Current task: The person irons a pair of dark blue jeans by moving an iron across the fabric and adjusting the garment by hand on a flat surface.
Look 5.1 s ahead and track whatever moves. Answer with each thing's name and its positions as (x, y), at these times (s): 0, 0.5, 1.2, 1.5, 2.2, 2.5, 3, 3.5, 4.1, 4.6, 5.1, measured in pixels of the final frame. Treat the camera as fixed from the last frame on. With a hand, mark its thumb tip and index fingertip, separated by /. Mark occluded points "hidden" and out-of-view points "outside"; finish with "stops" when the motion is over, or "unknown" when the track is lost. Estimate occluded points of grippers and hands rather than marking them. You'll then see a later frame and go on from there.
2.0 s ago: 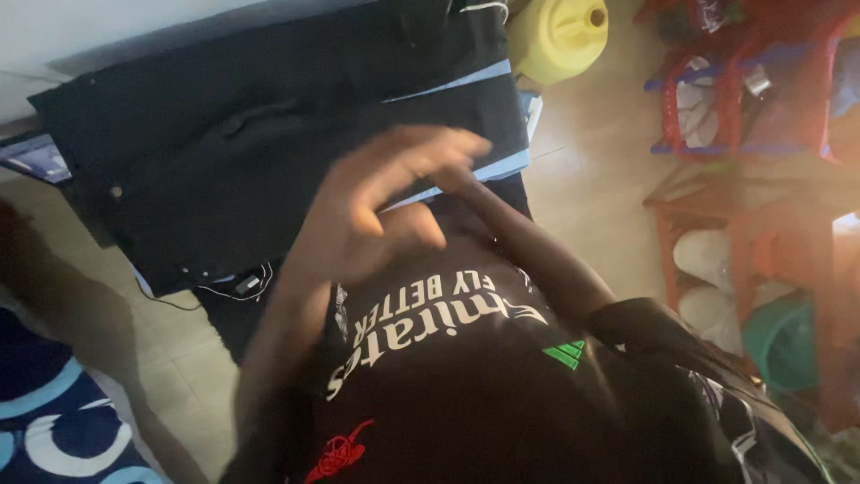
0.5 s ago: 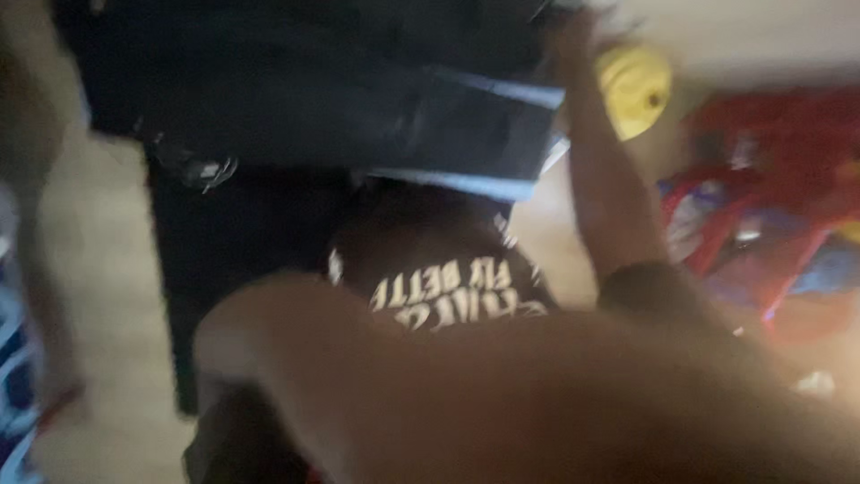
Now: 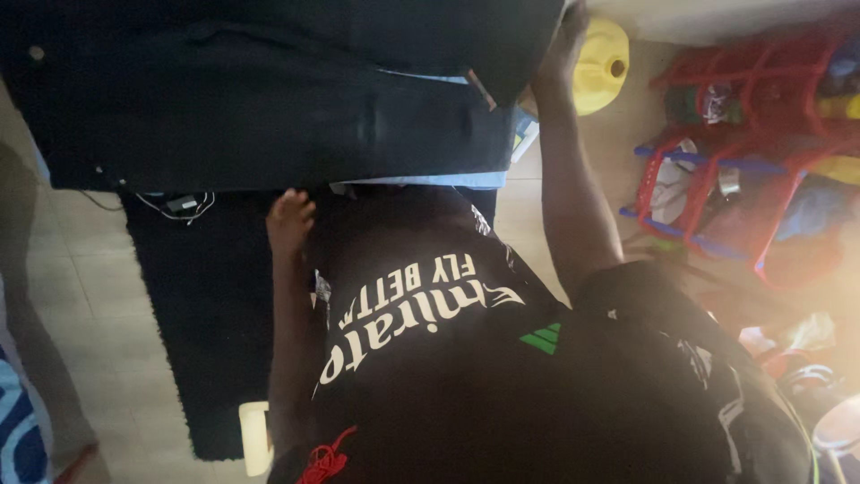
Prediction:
clothes iron: (517, 47) (563, 89) (536, 145) (594, 199) (524, 153) (437, 179) (242, 137) (242, 110) (232, 109) (202, 107) (207, 108)
dark blue jeans: (269, 87) (269, 87) (269, 87) (269, 87) (269, 87) (269, 87) (214, 102) (245, 104) (269, 98) (288, 99) (297, 108)
left hand: (286, 191)/(283, 191) (253, 151)/(262, 152) (244, 142)/(258, 147) (224, 156)/(233, 158) (103, 208)/(118, 201) (101, 178)/(127, 184) (130, 173)/(110, 176) (145, 107)/(128, 97) (146, 89)/(133, 86) stops
right hand: (547, 9)/(557, 3) (604, 73)/(599, 64) (536, 115)/(527, 108) (576, 157)/(569, 153) (543, 144)/(539, 131) (437, 172)/(439, 157) (240, 158)/(237, 128) (233, 129)/(235, 103) (223, 120)/(237, 98) (186, 120)/(209, 103) (189, 121)/(211, 100)

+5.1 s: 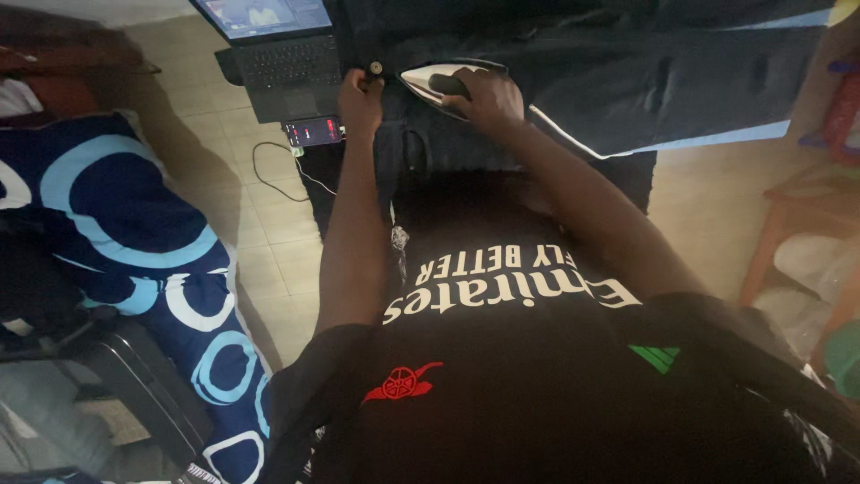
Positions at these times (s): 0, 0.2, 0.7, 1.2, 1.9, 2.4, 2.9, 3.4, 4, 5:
clothes iron: (454, 87) (456, 89) (457, 100) (471, 101) (472, 107) (484, 114) (493, 106) (494, 111) (477, 120) (471, 129)
dark blue jeans: (571, 67) (568, 70) (565, 76) (566, 82) (559, 85) (560, 79) (552, 86) (547, 93) (543, 87) (545, 77)
left hand: (379, 80)/(369, 79) (379, 81)/(367, 81) (375, 79)/(366, 81) (379, 71)/(371, 74) (368, 69)/(358, 70) (364, 63)/(352, 64) (352, 98)/(344, 96) (398, 171)/(398, 175) (403, 153)/(408, 156) (401, 152)/(404, 156)
right hand: (442, 104)/(454, 78) (445, 104)/(457, 82) (449, 119)/(453, 91) (464, 121)/(464, 96) (471, 128)/(465, 103) (490, 127)/(478, 104) (487, 120)/(492, 97) (491, 123)/(501, 102) (483, 134)/(474, 111) (476, 143)/(466, 123)

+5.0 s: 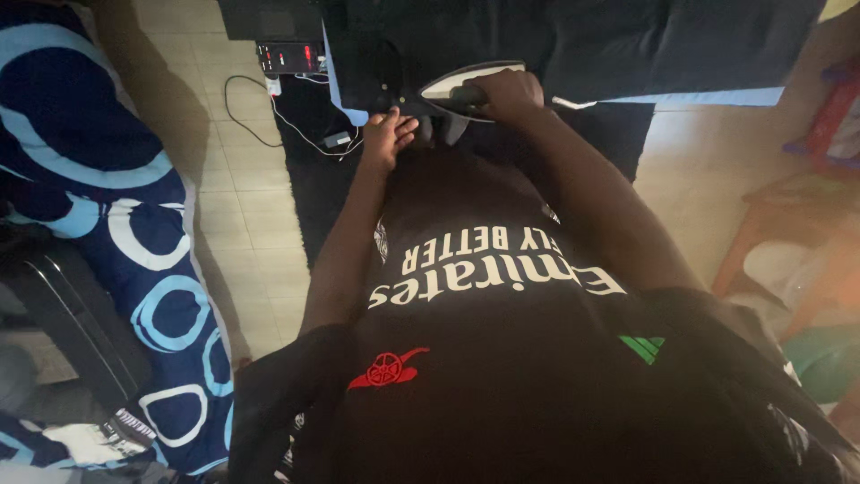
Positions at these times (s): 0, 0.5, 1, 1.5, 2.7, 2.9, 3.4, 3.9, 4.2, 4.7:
clothes iron: (473, 90) (467, 86) (465, 94) (471, 82) (468, 80) (463, 60) (456, 39) (466, 47) (480, 47) (509, 37)
dark blue jeans: (558, 43) (557, 45) (570, 48) (575, 48) (568, 64) (571, 64) (580, 59) (588, 63) stops
left hand: (394, 108)/(397, 113) (363, 101)/(363, 110) (378, 102)/(367, 101) (388, 103)/(352, 94) (385, 77)/(367, 78) (380, 69)/(370, 76) (381, 68)/(368, 74) (384, 69)/(369, 73) (380, 68)/(366, 73) (377, 69)/(365, 74)
right hand: (477, 106)/(468, 83) (465, 103)/(468, 71) (460, 113)/(458, 79) (466, 103)/(469, 71) (468, 97)/(469, 61) (461, 75)/(467, 38) (458, 55)/(465, 14) (463, 63)/(465, 24) (477, 61)/(481, 20) (511, 49)/(525, 12)

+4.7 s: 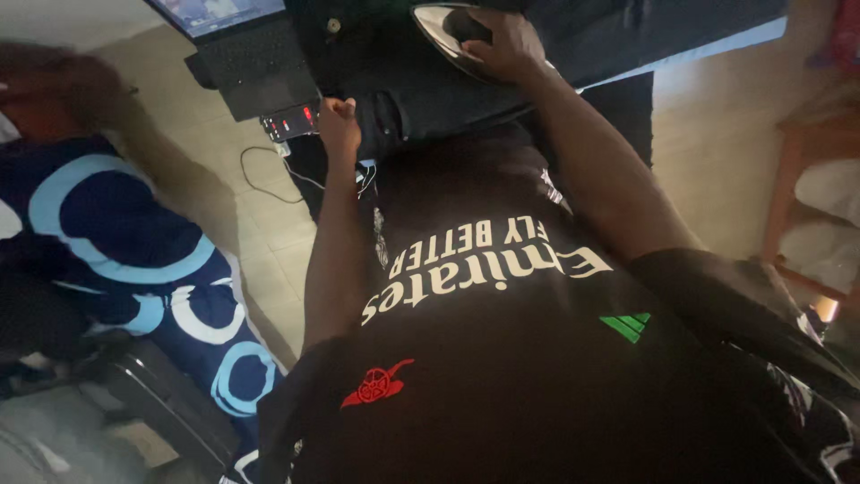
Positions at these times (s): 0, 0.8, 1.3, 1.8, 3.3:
clothes iron: (460, 36) (475, 37) (475, 54) (479, 54) (408, 48)
dark blue jeans: (544, 38) (534, 38) (530, 37) (534, 38) (502, 48)
right hand: (464, 47)/(468, 8) (478, 49)/(490, 21) (481, 61)/(488, 37) (487, 65)/(489, 42) (413, 60)/(406, 20)

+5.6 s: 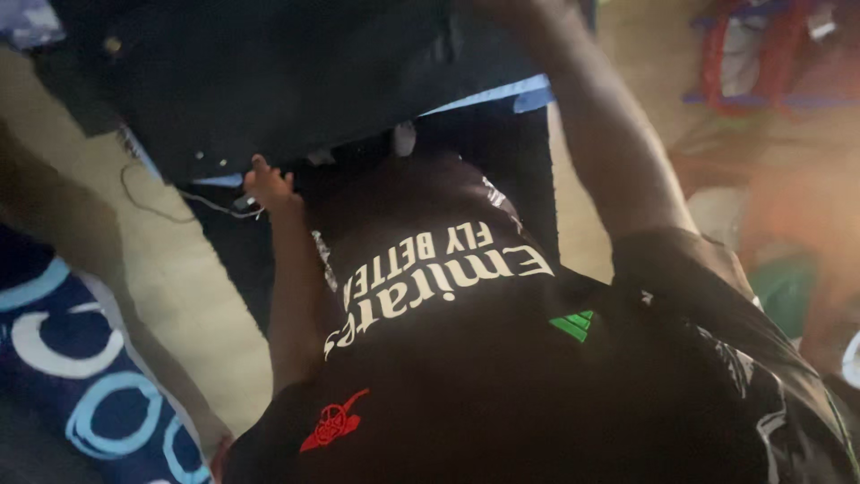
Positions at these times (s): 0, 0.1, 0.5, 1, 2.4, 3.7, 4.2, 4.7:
clothes iron: hidden hidden (358, 101) (360, 95) (354, 107) (352, 78) (341, 64) (307, 63)
dark blue jeans: (316, 67) (316, 67) (316, 67) (315, 56) (318, 66) (298, 91) (302, 97) (321, 94)
left hand: (253, 156)/(262, 165) (251, 156)/(263, 160) (252, 155)/(259, 152) (264, 137)/(271, 137) (287, 142)/(298, 145) (262, 149)/(272, 154) (267, 154)/(266, 153) (270, 160)/(273, 159)

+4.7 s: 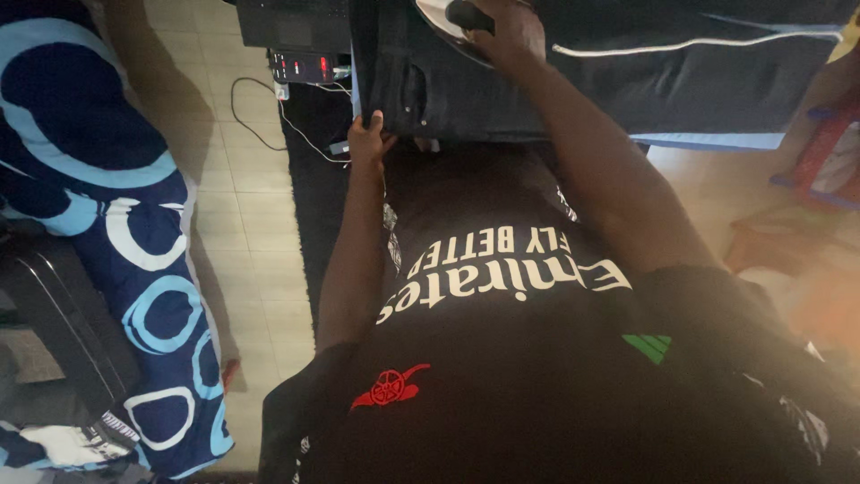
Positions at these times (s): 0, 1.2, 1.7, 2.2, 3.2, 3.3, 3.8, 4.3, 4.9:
clothes iron: (464, 23) (480, 38) (506, 37) (514, 34) (524, 42) (521, 44) (520, 55) (522, 52) (528, 54)
right hand: (473, 37)/(470, 4) (491, 49)/(494, 17) (516, 42)/(532, 25) (521, 39)/(537, 18) (526, 50)/(540, 20) (527, 55)/(538, 27) (525, 57)/(532, 30) (529, 61)/(534, 37) (533, 59)/(547, 37)

